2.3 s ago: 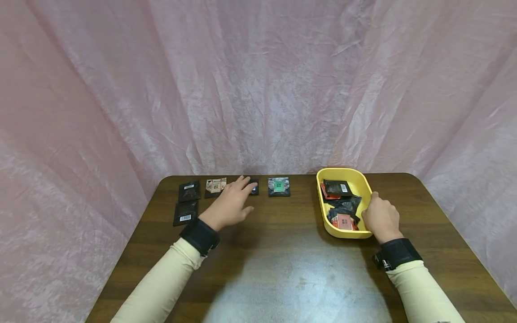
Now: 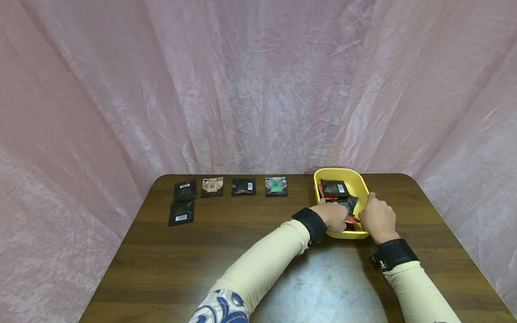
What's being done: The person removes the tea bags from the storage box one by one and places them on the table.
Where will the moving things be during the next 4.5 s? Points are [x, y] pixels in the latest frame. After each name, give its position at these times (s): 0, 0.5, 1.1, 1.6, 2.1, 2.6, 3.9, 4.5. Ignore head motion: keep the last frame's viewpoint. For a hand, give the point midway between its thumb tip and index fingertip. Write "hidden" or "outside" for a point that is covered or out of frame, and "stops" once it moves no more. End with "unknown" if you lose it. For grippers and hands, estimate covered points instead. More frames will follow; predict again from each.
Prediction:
red tea bag: [350, 221] [350, 218] [350, 217] [350, 217] [350, 216] [352, 213] [253, 210] [222, 213]
left hand: [337, 225] [337, 223] [338, 221] [341, 217] [341, 216] [344, 213] [250, 207] [219, 221]

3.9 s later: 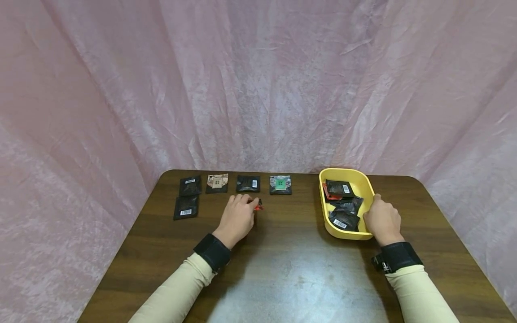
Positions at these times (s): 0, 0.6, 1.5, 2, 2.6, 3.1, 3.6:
red tea bag: [258, 207] [226, 209] [221, 208] [220, 207] [216, 207] stops
left hand: [254, 205] [223, 217] [224, 206] [224, 205] [230, 203] [275, 198] [329, 205]

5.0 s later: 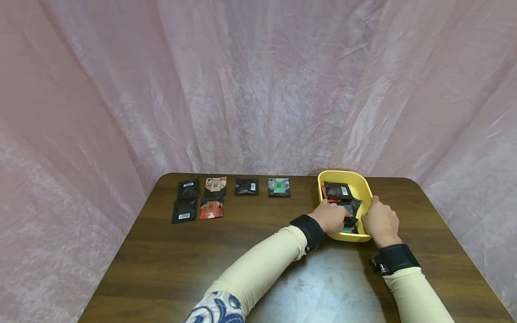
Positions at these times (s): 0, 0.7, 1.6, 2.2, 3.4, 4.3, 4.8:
black tea bag with barcode: [350, 222] [350, 221] [350, 219] [350, 219] [333, 200] [258, 209] [251, 210]
left hand: [343, 220] [341, 219] [343, 216] [344, 216] [328, 199] [253, 209] [246, 215]

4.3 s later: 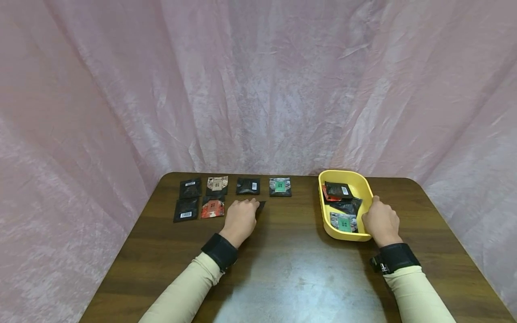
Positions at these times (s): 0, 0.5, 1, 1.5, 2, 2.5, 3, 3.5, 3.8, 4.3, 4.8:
black tea bag with barcode: [259, 208] [252, 209] [248, 205] [249, 205] [248, 205] [243, 206] stops
left hand: [254, 209] [248, 214] [250, 210] [250, 210] [251, 213] [259, 210] [296, 204] [333, 208] [345, 215] [350, 221] [346, 225]

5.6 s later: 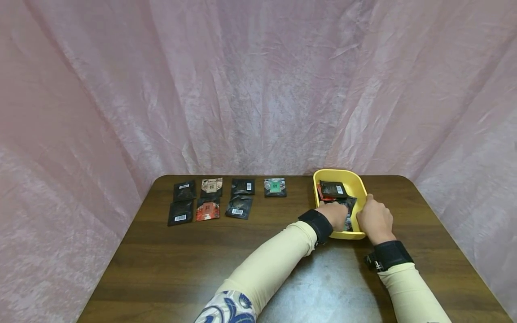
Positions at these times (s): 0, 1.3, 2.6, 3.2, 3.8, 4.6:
green tea bag: [347, 223] [347, 222] [347, 215] [347, 212] [346, 210] [336, 196]
left hand: [337, 226] [336, 224] [338, 218] [339, 216] [338, 212] [327, 197]

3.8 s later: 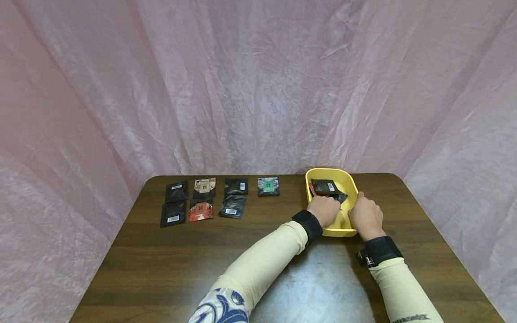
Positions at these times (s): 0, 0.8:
green tea bag: [338, 207] [328, 194]
left hand: [331, 210] [319, 195]

